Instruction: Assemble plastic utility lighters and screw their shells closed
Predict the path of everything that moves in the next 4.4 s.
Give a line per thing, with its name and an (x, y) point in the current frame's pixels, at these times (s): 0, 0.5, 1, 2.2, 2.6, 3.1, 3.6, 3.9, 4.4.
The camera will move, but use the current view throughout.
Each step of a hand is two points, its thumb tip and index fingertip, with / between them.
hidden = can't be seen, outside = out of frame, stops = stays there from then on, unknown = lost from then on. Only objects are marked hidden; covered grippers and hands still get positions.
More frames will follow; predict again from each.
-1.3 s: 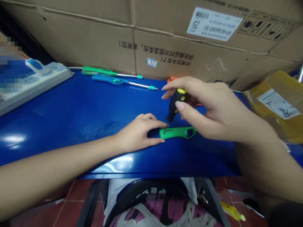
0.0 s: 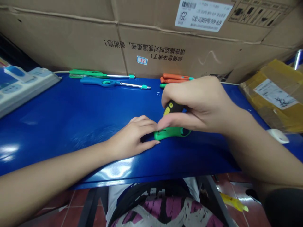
green utility lighter: (173, 132) (172, 132) (171, 133) (163, 135) (163, 137) (172, 132) (169, 133) stops
black and yellow screwdriver: (170, 109) (169, 117) (168, 118) (170, 115) (173, 116) (169, 111) (165, 122) (165, 114) (162, 126)
right hand: (156, 120)/(165, 113) (164, 116)/(169, 119) (169, 122)/(164, 119) (158, 125)/(159, 117) (158, 125)/(170, 117) (166, 106)/(164, 108) (165, 121)/(155, 121) (165, 115)/(149, 107) (172, 125)/(142, 117)

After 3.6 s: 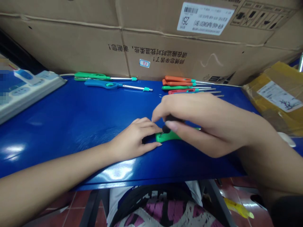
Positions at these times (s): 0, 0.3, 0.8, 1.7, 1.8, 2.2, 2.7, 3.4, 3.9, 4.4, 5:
green utility lighter: (171, 136) (173, 135) (172, 135) (173, 134) (172, 135) (172, 135) (170, 136) (181, 133) (181, 131) (181, 129) (172, 135)
black and yellow screwdriver: (168, 125) (168, 117) (165, 129) (167, 119) (166, 126) (169, 121) (169, 121) (170, 130) (173, 125) (171, 125) (168, 123)
right hand: (168, 124)/(157, 124) (167, 117)/(152, 110) (175, 128)/(145, 120) (173, 120)/(160, 119) (172, 122)/(162, 124) (170, 129)/(161, 122) (170, 130)/(153, 122) (161, 145)/(176, 126) (163, 130)/(176, 121) (160, 140)/(169, 120) (164, 113)/(158, 112)

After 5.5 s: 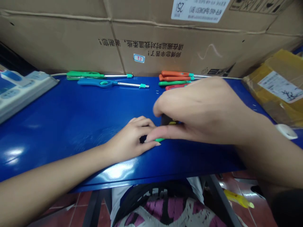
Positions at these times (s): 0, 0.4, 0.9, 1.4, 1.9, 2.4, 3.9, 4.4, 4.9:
green utility lighter: (160, 139) (166, 129) (168, 130) (157, 111) (156, 114) (154, 116) (174, 93) (181, 85) (178, 86)
black and yellow screwdriver: (168, 120) (179, 87) (171, 110) stops
blue lighter cover shell: (97, 83) (97, 83) (97, 83) (97, 83) (97, 83) (97, 83) (110, 82) (107, 91) (80, 131)
metal lighter nozzle with wires: (133, 85) (133, 85) (133, 85) (133, 85) (133, 85) (133, 85) (132, 86) (137, 95) (124, 110)
left hand: (160, 142)/(160, 135) (151, 139)/(154, 126) (147, 132)/(151, 127) (140, 118)/(148, 112) (145, 120)/(148, 117) (150, 119)/(146, 121) (110, 91)/(113, 83) (109, 93)/(114, 89) (99, 131)/(94, 124)
right hand: (150, 126)/(159, 116) (180, 80)/(185, 81) (175, 113)/(173, 104) (212, 112)/(209, 105) (193, 116)/(191, 116) (177, 118)/(172, 118) (188, 96)/(188, 95) (199, 89)/(198, 88) (189, 90)/(186, 88)

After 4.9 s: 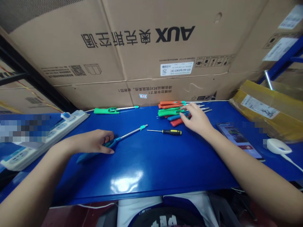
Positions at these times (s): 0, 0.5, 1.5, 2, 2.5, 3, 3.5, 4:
blue lighter cover shell: (102, 150) (116, 168) (158, 148) (158, 148) (158, 146) (157, 141) (157, 143) (161, 141)
metal lighter nozzle with wires: (133, 132) (146, 155) hidden hidden hidden hidden hidden hidden
left hand: (114, 149)/(111, 145) (118, 181)/(118, 168) (152, 153)/(155, 147) (153, 152)/(156, 146) (154, 153)/(156, 144) (156, 151)/(156, 140) (155, 147)/(155, 144) (155, 148)/(156, 141)
right hand: (180, 115)/(179, 113) (172, 130)/(173, 129) (168, 156)/(170, 149) (170, 155)/(169, 150) (170, 151)/(167, 146) (169, 143)/(162, 140) (168, 143)/(166, 141) (171, 143)/(171, 141)

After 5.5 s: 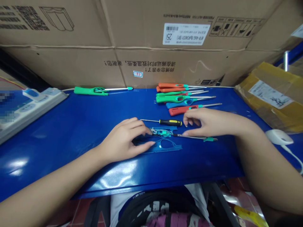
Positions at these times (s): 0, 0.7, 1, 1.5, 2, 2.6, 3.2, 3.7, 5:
metal lighter nozzle with wires: (194, 137) (189, 126) (201, 124) (201, 123) (205, 122) (171, 129) (170, 126) (182, 125) (185, 129)
clear lighter fuel tank: (149, 132) (147, 130) (149, 129) (152, 130) (148, 123) (146, 124) (148, 124) (143, 119) (143, 119)
teal lighter trigger: (165, 134) (165, 134) (166, 133) (167, 133) (168, 132) (166, 131) (173, 139) stops
left hand: (152, 144)/(150, 137) (145, 132)/(145, 130) (147, 131)/(147, 130) (148, 133)/(151, 131) (144, 126)/(146, 125) (145, 128)/(148, 124) (149, 134)/(148, 131) (148, 134)/(149, 134) (147, 128)/(146, 129)
right hand: (183, 134)/(187, 127) (179, 128)/(179, 123) (163, 130)/(159, 127) (163, 130)/(164, 133) (167, 128)/(167, 132) (168, 133)/(170, 130) (172, 132)/(175, 136) (171, 125)/(172, 127) (177, 129)/(181, 128)

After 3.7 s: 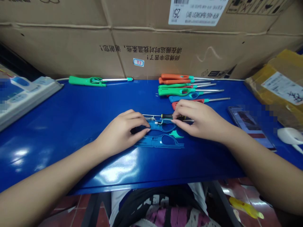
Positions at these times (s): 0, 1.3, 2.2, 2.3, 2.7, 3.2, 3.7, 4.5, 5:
black and yellow screwdriver: (165, 116) (165, 116) (161, 106) (160, 107) (158, 112) (155, 109) stops
blue lighter cover shell: (159, 141) (159, 141) (160, 143) (160, 143) (159, 143) (159, 143) (159, 143) (155, 132) (154, 131)
blue lighter base shell: (156, 127) (157, 121) (155, 122) (155, 122) (157, 123) (156, 121) (152, 118) stops
metal lighter nozzle with wires: (187, 120) (190, 125) (214, 118) (214, 118) (214, 118) (214, 118) (195, 125) (189, 133) (186, 128)
left hand: (149, 130)/(150, 129) (148, 123)/(147, 123) (158, 149)/(160, 139) (158, 150)/(160, 139) (147, 127)/(150, 123) (147, 126)/(150, 124) (148, 124)/(148, 120) (148, 140)/(147, 131) (148, 139)/(149, 128)
right hand: (175, 120)/(175, 122) (181, 125)/(185, 124) (168, 110)/(166, 106) (166, 111)/(164, 107) (176, 121)/(178, 121) (174, 110)/(174, 111) (191, 129)/(191, 127) (184, 137)/(187, 139) (182, 130)/(183, 131)

